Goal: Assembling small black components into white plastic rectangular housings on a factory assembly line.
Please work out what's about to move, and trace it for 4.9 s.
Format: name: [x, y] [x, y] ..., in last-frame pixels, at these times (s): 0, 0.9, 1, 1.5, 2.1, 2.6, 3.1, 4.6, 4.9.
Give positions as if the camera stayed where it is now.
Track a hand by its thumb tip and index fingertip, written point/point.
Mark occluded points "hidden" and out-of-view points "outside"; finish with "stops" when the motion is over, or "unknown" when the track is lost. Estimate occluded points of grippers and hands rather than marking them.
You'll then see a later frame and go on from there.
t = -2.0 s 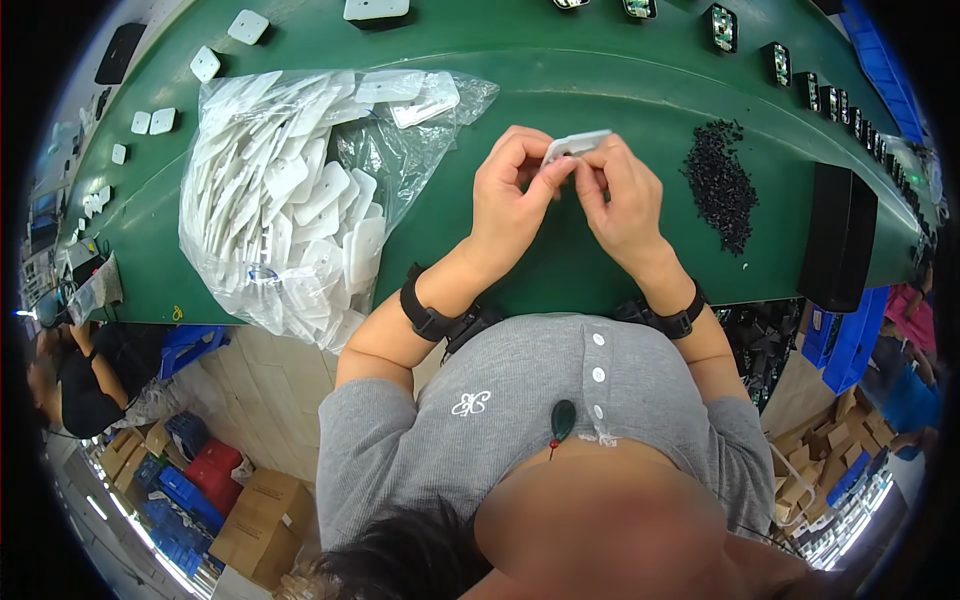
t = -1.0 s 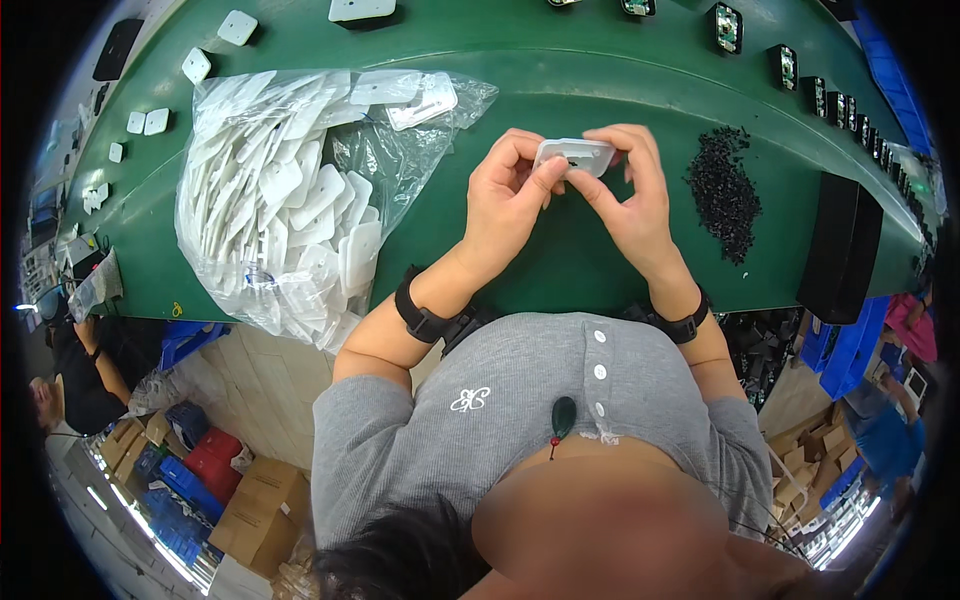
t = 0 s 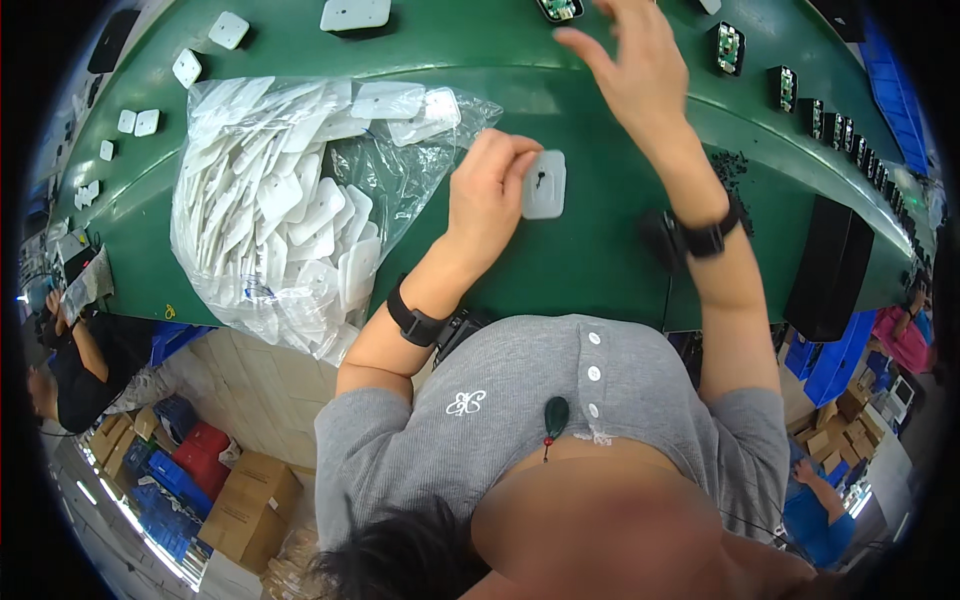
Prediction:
white plastic cover: [543, 184] [573, 187] [563, 185] hidden hidden [747, 46] [745, 14] hidden hidden
black device housing: [650, 83] [639, 160] [607, 174] [574, 184] [593, 181] [745, 34] [735, 20] hidden hidden
small black pin: [540, 177] [575, 184] hidden hidden hidden hidden hidden hidden hidden
left hand: [524, 150]/[527, 145] [538, 190]/[573, 153] [523, 188]/[558, 147] [515, 195]/[559, 167] [563, 191]/[570, 148] [462, 189]/[452, 169] [414, 139]/[403, 96] [597, 208]/[598, 171] [593, 203]/[597, 176]
right hand: [575, 29]/outside [648, 179]/[660, 144] [622, 195]/[629, 156] [589, 208]/[582, 174] [600, 181]/[610, 137] [759, 49]/[766, 27] [742, 5]/outside [701, 201]/[713, 192] [706, 196]/[714, 196]

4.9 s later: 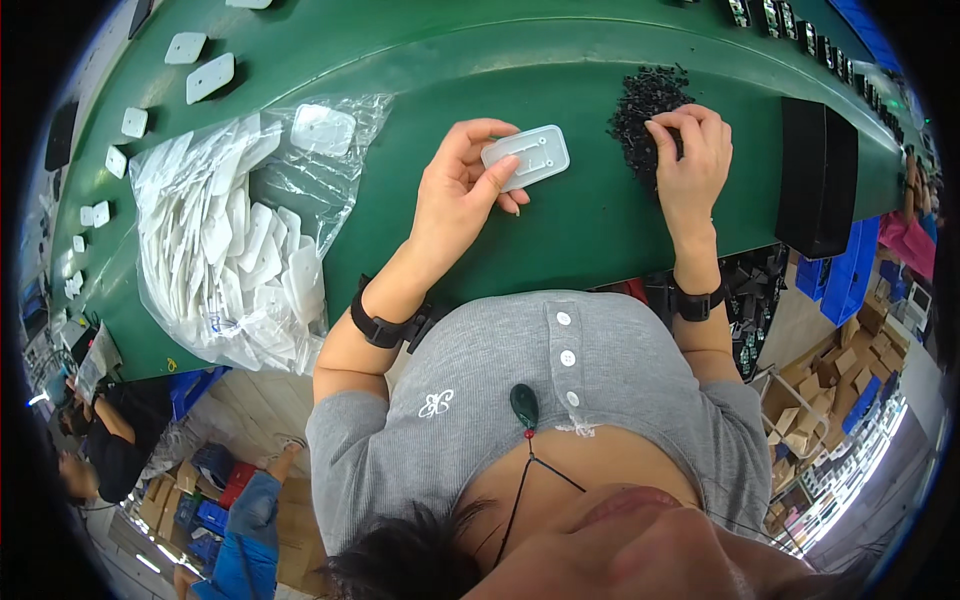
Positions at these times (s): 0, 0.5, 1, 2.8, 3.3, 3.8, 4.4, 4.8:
white plastic cover: [526, 156] [514, 139] [514, 143] [468, 124] [481, 149] [460, 141] [450, 168] [467, 152]
small black pin: hidden [545, 144] [518, 142] [457, 120] [458, 130] [459, 139] hidden hidden
black device housing: hidden hidden hidden hidden outside [576, 120] [478, 148] [475, 144]
left hand: [515, 158]/[514, 129] [510, 155]/[515, 134] [500, 150]/[510, 141] [430, 107]/[443, 105] [510, 167]/[464, 108] [449, 173]/[441, 114] [428, 166]/[448, 119] [427, 176]/[449, 130]
right hand: [652, 121]/[662, 119] [550, 139]/[544, 130] [530, 143]/[530, 135] [468, 75]/[489, 53] outside [568, 127]/[571, 84] [502, 160]/[482, 125] [495, 165]/[466, 136]

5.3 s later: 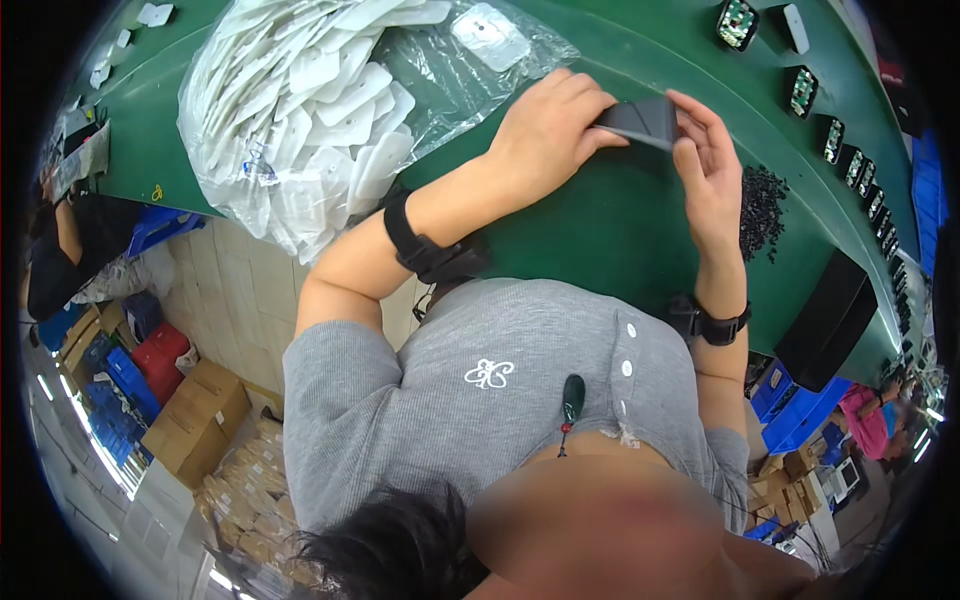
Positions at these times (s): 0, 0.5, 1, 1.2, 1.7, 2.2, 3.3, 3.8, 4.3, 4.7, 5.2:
white plastic cover: [633, 138] [835, 120] [825, 105] hidden hidden hidden hidden hidden hidden hidden hidden
black device housing: [639, 120] [838, 111] hidden hidden hidden hidden hidden hidden hidden hidden hidden
white plastic cover: [490, 36] [490, 36] [508, 39] [504, 53] [530, 77] [653, 179] [651, 156] [652, 162] [646, 143] [613, 141] [635, 127]
small black pin: hidden hidden hidden hidden [763, 253] [687, 199] [641, 163] [647, 164] [633, 136] [611, 131] [636, 126]
black device housing: hidden hidden hidden hidden hidden hidden hidden hidden hidden [681, 10] [706, 134]
left hand: [610, 138]/[610, 100] [470, 77]/[465, 47] [491, 49]/[456, 34] [499, 37]/[451, 24] [533, 77]/[498, 40] [633, 168]/[660, 158] [630, 164]/[634, 153] [637, 159]/[637, 161] [611, 111]/[616, 108] [613, 109]/[609, 100] [607, 150]/[630, 103]
right hand: [652, 142]/[664, 101] [841, 122]/[848, 109] [831, 85]/[832, 84] [844, 97]/[846, 94] [760, 259]/[769, 251] [699, 212]/[701, 202] [650, 180]/[662, 184] [664, 173]/[686, 164] [646, 147]/[667, 138] outside [705, 145]/[727, 118]

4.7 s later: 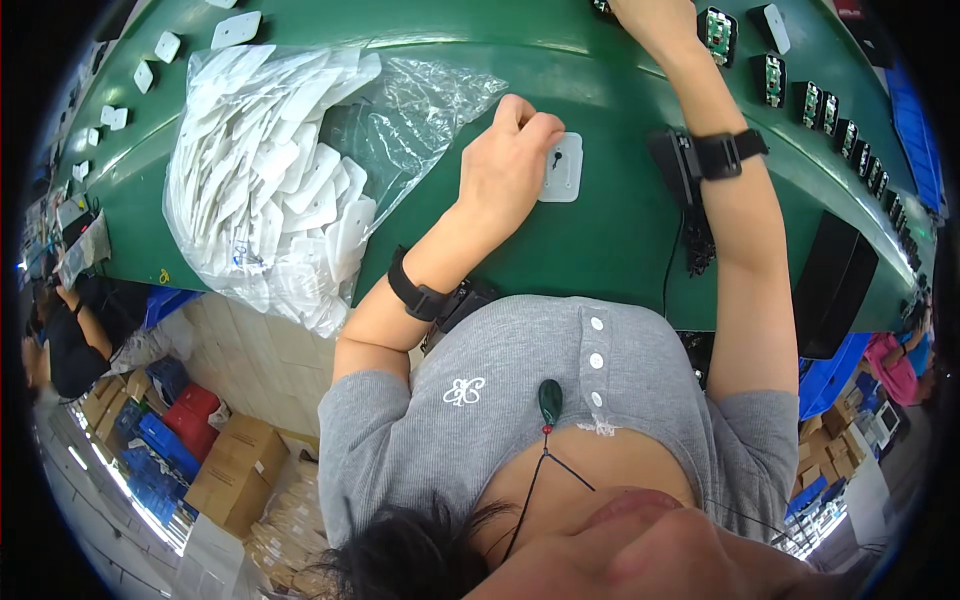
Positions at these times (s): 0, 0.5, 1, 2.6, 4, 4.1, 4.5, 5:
white plastic cover: [559, 167] [579, 147] [577, 136] hidden [786, 29] [795, 37] [778, 15] hidden
small black pin: [557, 156] [580, 145] hidden hidden hidden hidden hidden hidden
black device housing: [606, 6] [655, 133] [581, 157] [595, 144] [774, 33] [781, 40] [764, 20] hidden
white plastic cover: hidden hidden hidden hidden [471, 127] [471, 127] [471, 127] [556, 161]
left hand: [554, 134]/[549, 126] [559, 174]/[567, 125] [516, 161]/[563, 124] [568, 164]/[568, 115] [418, 157]/[396, 122] [411, 141]/[370, 101] [421, 139]/[377, 108] [553, 160]/[528, 119]
right hand: outside [656, 144]/[673, 110] [603, 177]/[598, 139] [609, 151]/[616, 105] [789, 19]/[787, 14] [792, 22]/[789, 18] [799, 40]/[797, 30] [711, 208]/[723, 199]

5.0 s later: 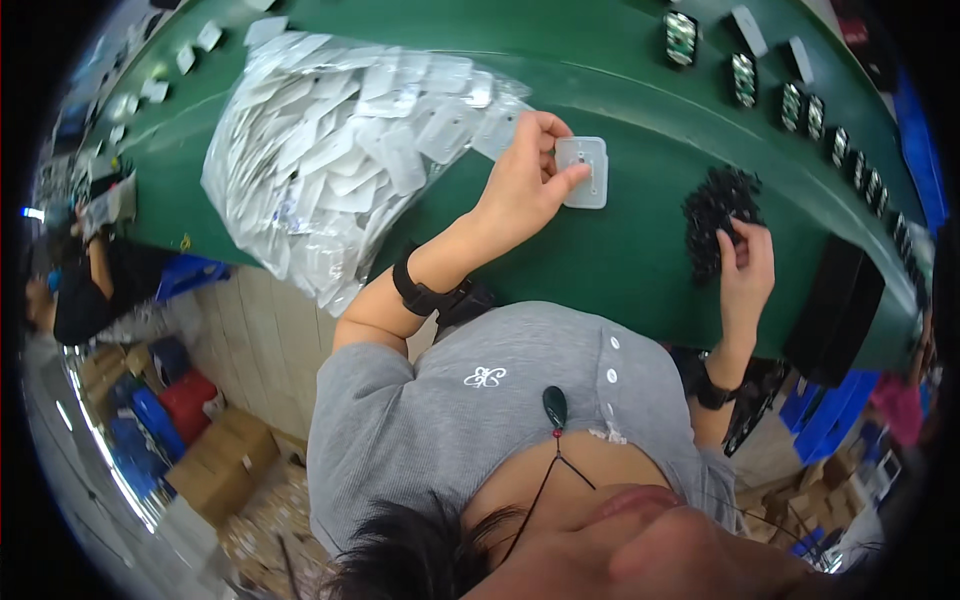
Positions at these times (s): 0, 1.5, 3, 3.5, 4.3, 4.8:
white plastic cover: [581, 171] [601, 177] [608, 179] [616, 178] [585, 171] [573, 171]
black device housing: hidden [661, 54] [661, 54] [661, 54] [675, 127] [597, 170]
left hand: [578, 167]/[559, 127] [601, 188]/[604, 178] [594, 178]/[595, 180] [588, 161]/[599, 164] [579, 200]/[587, 147] [539, 170]/[579, 140]
right hand: [722, 232]/[734, 224] [620, 186]/[626, 184] [614, 187]/[633, 182] [609, 182]/[628, 176] [671, 130]/[695, 105] [623, 187]/[621, 153]

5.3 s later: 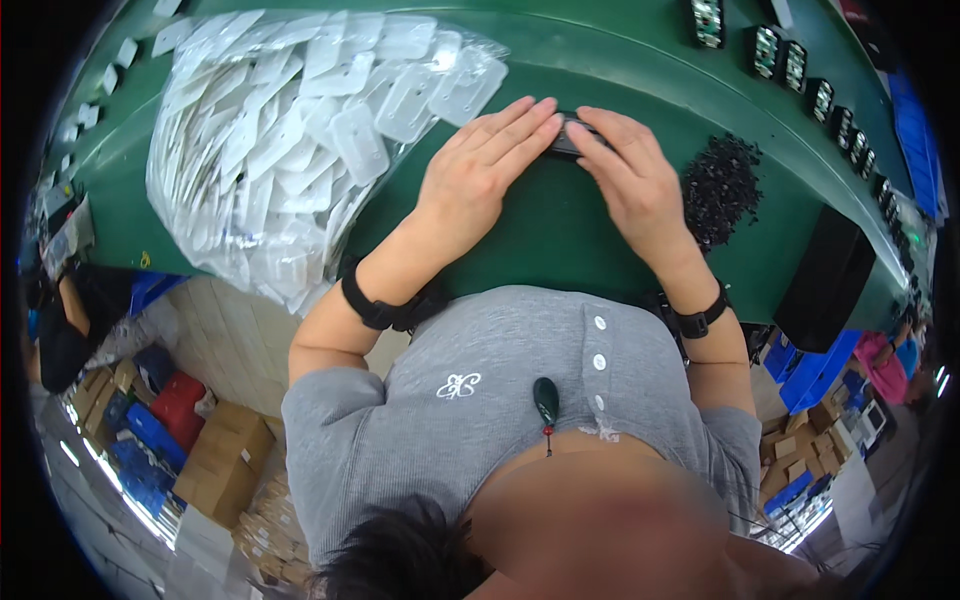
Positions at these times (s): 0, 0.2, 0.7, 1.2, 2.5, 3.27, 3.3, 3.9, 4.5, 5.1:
white plastic cover: [564, 151] [581, 118] [624, 36] outside hidden hidden hidden hidden hidden hidden
black device housing: [570, 135] [586, 135] [598, 11] outside hidden hidden hidden hidden hidden hidden
white plastic cover: hidden hidden hidden hidden [511, 170] [589, 202] [586, 199] [590, 188] [603, 159] [590, 170]
left hand: [510, 152]/[554, 120] [526, 162]/[561, 116] [557, 111]/[550, 75] [338, 67]/[312, 48] [504, 194]/[506, 146] [583, 177]/[606, 164] [583, 177]/[606, 165] [573, 171]/[578, 152] [581, 176]/[585, 165] [571, 173]/[564, 171]
right hand: [591, 159]/[579, 127] [585, 156]/[583, 119] [623, 30]/outside outside [720, 172]/[728, 170] [612, 186]/[620, 162] [608, 185]/[615, 161] [599, 177]/[609, 174] [599, 175]/[608, 175] [584, 184]/[621, 167]

